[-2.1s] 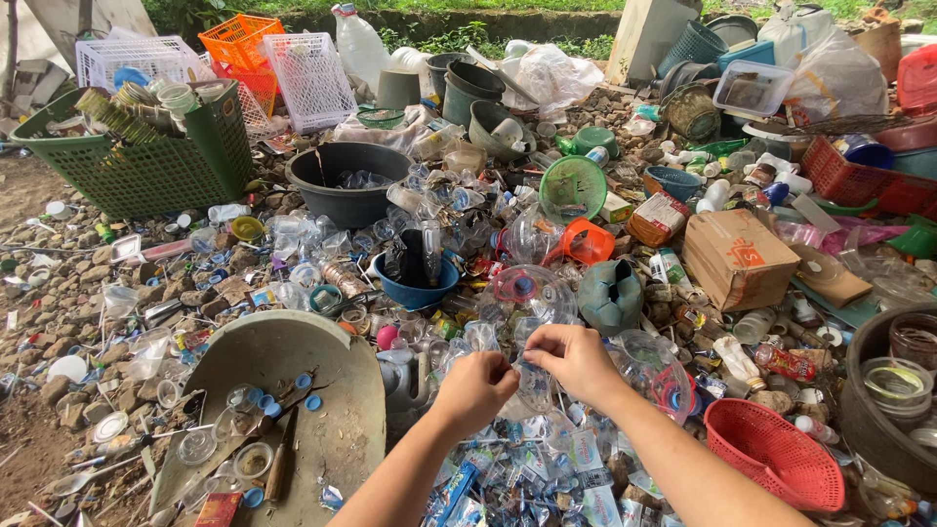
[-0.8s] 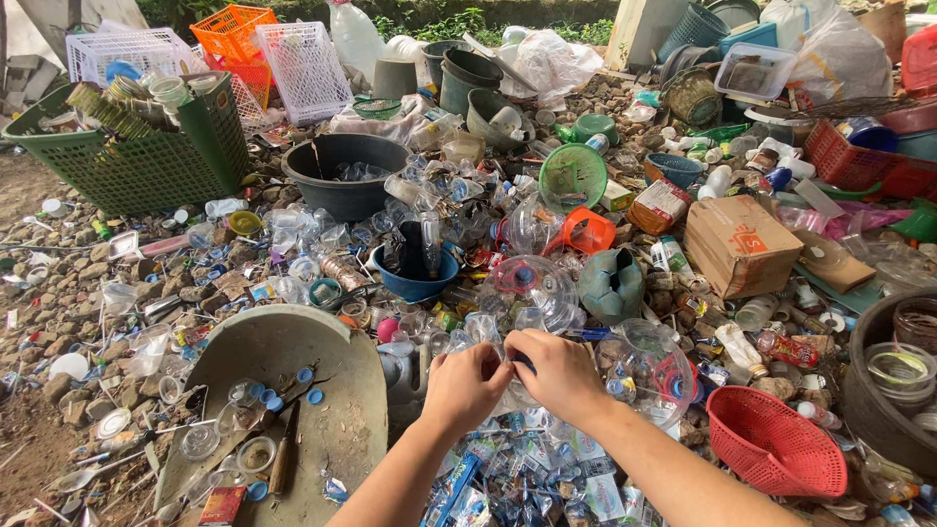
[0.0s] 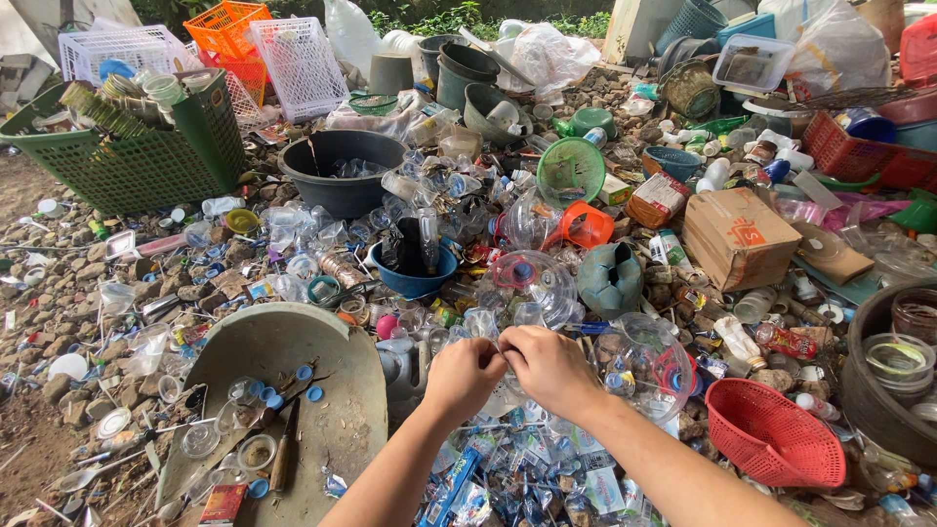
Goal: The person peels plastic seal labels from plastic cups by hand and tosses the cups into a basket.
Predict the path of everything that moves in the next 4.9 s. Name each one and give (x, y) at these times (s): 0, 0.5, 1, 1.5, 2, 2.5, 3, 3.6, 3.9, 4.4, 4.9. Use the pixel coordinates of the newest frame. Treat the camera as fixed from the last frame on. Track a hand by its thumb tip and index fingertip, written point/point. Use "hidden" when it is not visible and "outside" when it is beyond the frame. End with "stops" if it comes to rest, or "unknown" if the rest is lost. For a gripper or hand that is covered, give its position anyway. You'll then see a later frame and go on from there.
clear plastic cup: (509, 384) (519, 356) (518, 378) (531, 359) (532, 387) (551, 363) (525, 354) (535, 351) (553, 362) (535, 396) (522, 372)
left hand: (502, 361)/(493, 367) (498, 351)/(492, 364) (506, 361)/(490, 370) (508, 355)/(502, 365) (524, 360)/(507, 376) (533, 352)/(524, 370) (507, 342)/(496, 365) (518, 338)/(502, 361) (532, 351)/(519, 366) (501, 411)/(494, 386) (500, 420)/(488, 392)
right hand: (512, 349)/(510, 344) (529, 328)/(526, 318) (514, 355)/(507, 342) (536, 321)/(535, 319) (522, 335)/(524, 330) (554, 315)/(553, 317) (567, 361)/(555, 362) (561, 377)/(549, 356) (556, 318)/(528, 342) (534, 375)/(546, 352) (518, 378)/(522, 331)

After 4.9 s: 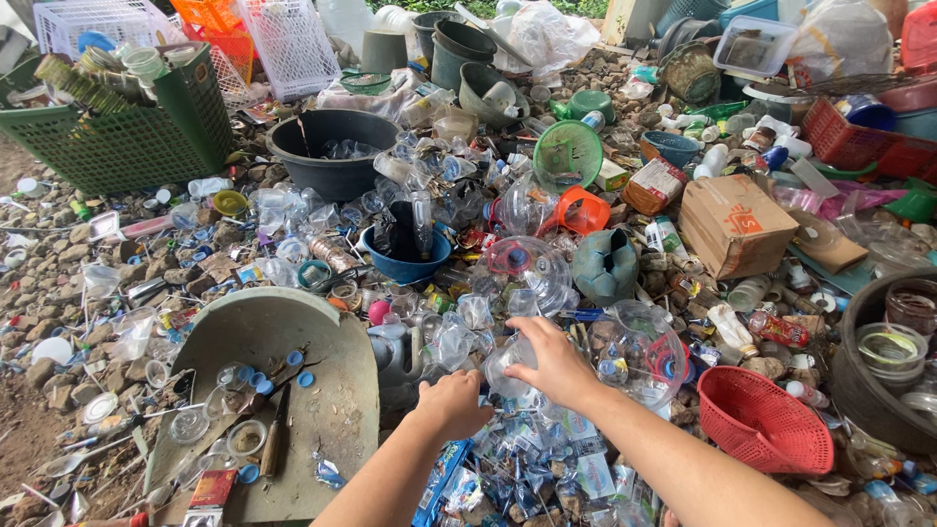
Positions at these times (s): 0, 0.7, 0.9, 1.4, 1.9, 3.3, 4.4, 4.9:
clear plastic cup: (511, 366) (434, 359) (337, 349) hidden hidden hidden hidden hidden
clear plastic cup: hidden hidden hidden hidden hidden hidden (565, 414) (543, 392)
left hand: (489, 415)/(477, 385) (428, 444)/(421, 407) (310, 424)/(292, 405) (12, 447)/outside (323, 401)/(311, 376) (522, 438)/(515, 424) (576, 478)/(543, 373) (568, 437)/(531, 359)
right hand: (507, 372)/(511, 324) (434, 366)/(452, 318) (334, 350)/(364, 307) outside (362, 376)/(366, 340) outside/(613, 512) (590, 402)/(601, 414) (571, 388)/(571, 378)

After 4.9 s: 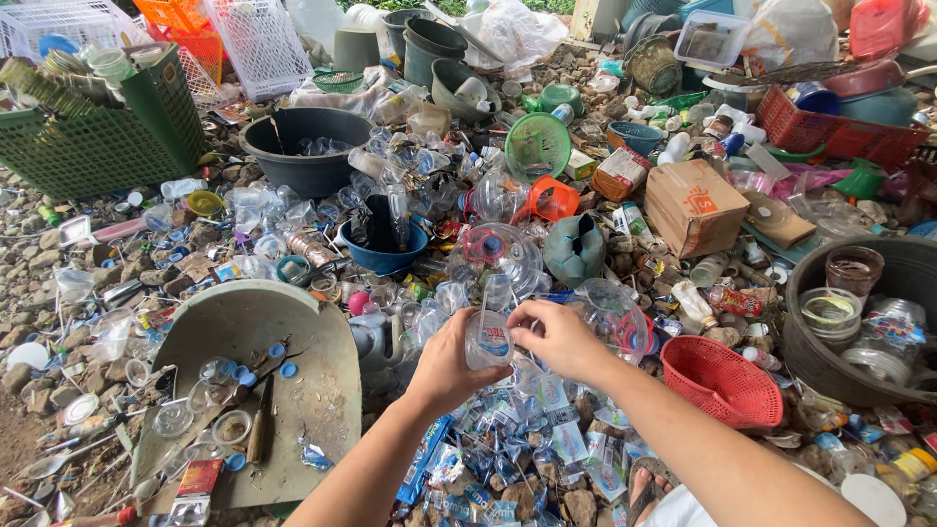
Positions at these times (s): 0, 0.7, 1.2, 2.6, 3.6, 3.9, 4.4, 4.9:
clear plastic cup: (489, 340) (490, 326) (491, 331) (503, 314) (440, 314) (453, 320) (441, 316) (243, 317)
left hand: (509, 374)/(478, 311) (507, 353)/(479, 291) (506, 353)/(482, 294) (503, 336)/(471, 276) (420, 318)/(418, 325) (432, 321)/(427, 330) (418, 326)/(415, 334) (236, 349)/(250, 361)
right hand: (513, 335)/(515, 328) (491, 318)/(492, 313) (489, 314)/(490, 315) (510, 294)/(506, 304) (499, 336)/(500, 339) (503, 359)/(498, 348) (472, 339)/(466, 319) (273, 338)/(257, 296)

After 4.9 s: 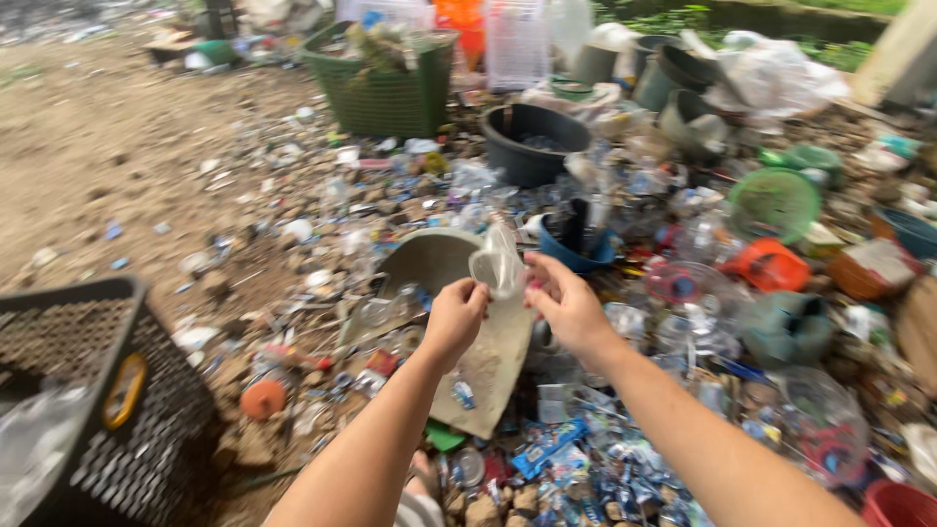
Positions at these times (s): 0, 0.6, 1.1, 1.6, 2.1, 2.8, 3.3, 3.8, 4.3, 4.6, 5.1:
clear plastic cup: hidden hidden hidden hidden hidden (676, 420) (664, 405) (674, 374) (693, 386) (689, 389) (688, 377)
left hand: (486, 288)/(488, 301) (181, 308)/(207, 306) (555, 356)/(536, 346) (662, 400)/(647, 378) (657, 404)/(646, 382) (633, 414)/(621, 399) (627, 410)/(618, 386) (660, 384)/(648, 352) (673, 369)/(661, 374) (680, 368)/(668, 369) (678, 362)/(669, 364)
right hand: (526, 291)/(523, 254) (434, 343)/(421, 297) (585, 348)/(578, 306) (721, 379)/(715, 361) (738, 396)/(726, 384) (662, 457)/(662, 457) (689, 415)/(674, 407) (715, 386)/(698, 372) (691, 374)/(695, 358) (691, 364)/(700, 359) (690, 366)/(706, 356)

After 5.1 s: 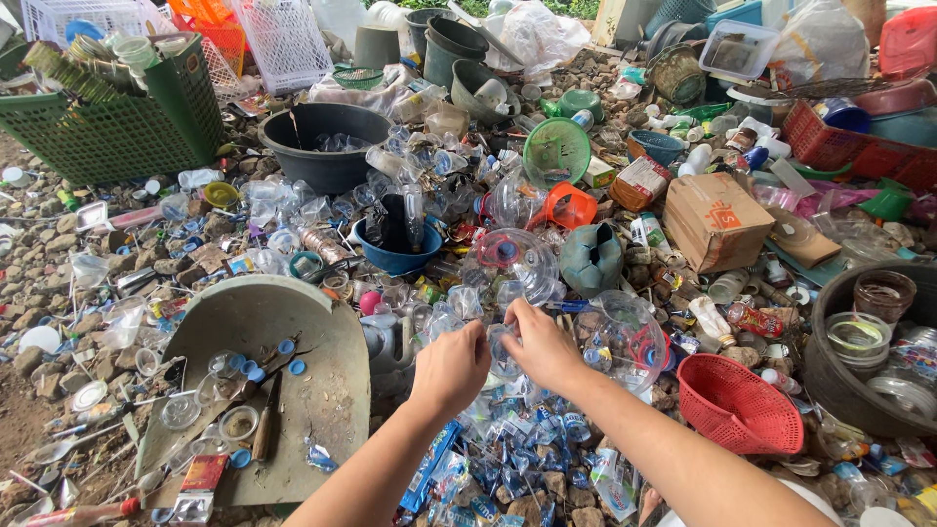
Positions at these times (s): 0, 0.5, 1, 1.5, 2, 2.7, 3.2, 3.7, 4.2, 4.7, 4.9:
clear plastic cup: (501, 353) (502, 346) (497, 358) (498, 374) (495, 373) (495, 329) (493, 348) (494, 380) (475, 369) (465, 347) (461, 338)
left hand: (485, 344)/(479, 349) (485, 337)/(477, 341) (485, 334)/(481, 341) (484, 331)/(482, 343) (485, 330)/(482, 339) (486, 314)/(478, 326) (486, 336)/(486, 361) (482, 384)/(474, 401) (466, 380)/(457, 399) (464, 372)/(446, 359) (452, 340)/(443, 336)
right hand: (502, 339)/(514, 323) (501, 335)/(501, 325) (494, 339)/(496, 329) (490, 343)/(495, 334) (489, 356)/(492, 340) (499, 335)/(507, 331) (500, 325)/(511, 328) (572, 292)/(578, 297) (511, 336)/(515, 332) (493, 355)/(500, 345) (498, 355)/(495, 349)

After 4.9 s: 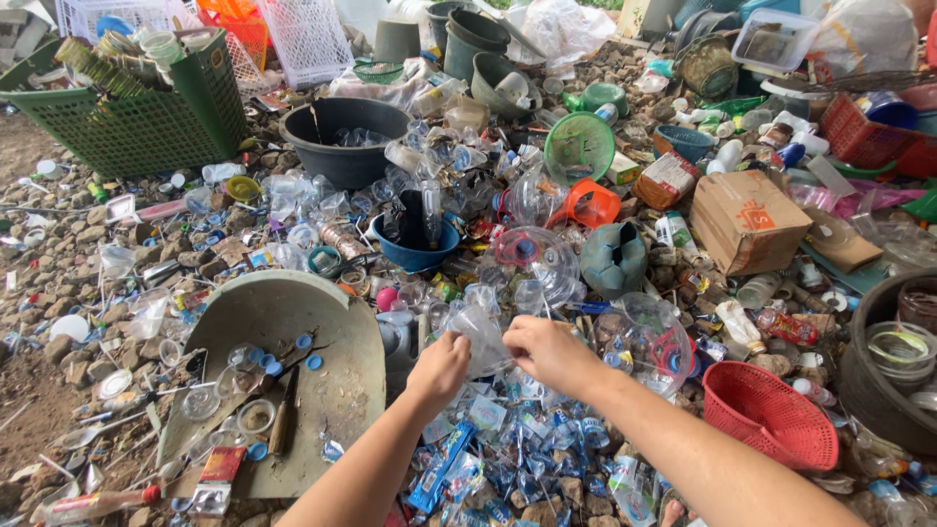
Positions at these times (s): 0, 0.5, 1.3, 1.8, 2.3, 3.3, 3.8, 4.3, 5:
clear plastic cup: (479, 340) (488, 318) (417, 343) (99, 374) hidden hidden hidden hidden hidden
clear plastic cup: hidden hidden hidden hidden hidden (473, 331) (464, 328) (455, 342) (503, 369)
left hand: (470, 341)/(460, 336) (513, 335)/(473, 306) (425, 316)/(410, 335) (88, 365)/(96, 395) outside (433, 384)/(412, 371) (430, 415)/(411, 403) (433, 335)/(417, 349) (492, 373)/(481, 384)
right hand: (518, 359)/(514, 352) (523, 364)/(528, 357) (444, 329)/(440, 319) (182, 388)/(150, 330) (264, 417)/(241, 379) (471, 365)/(471, 331) (475, 343)/(472, 336) (500, 376)/(484, 370) (505, 395)/(501, 385)

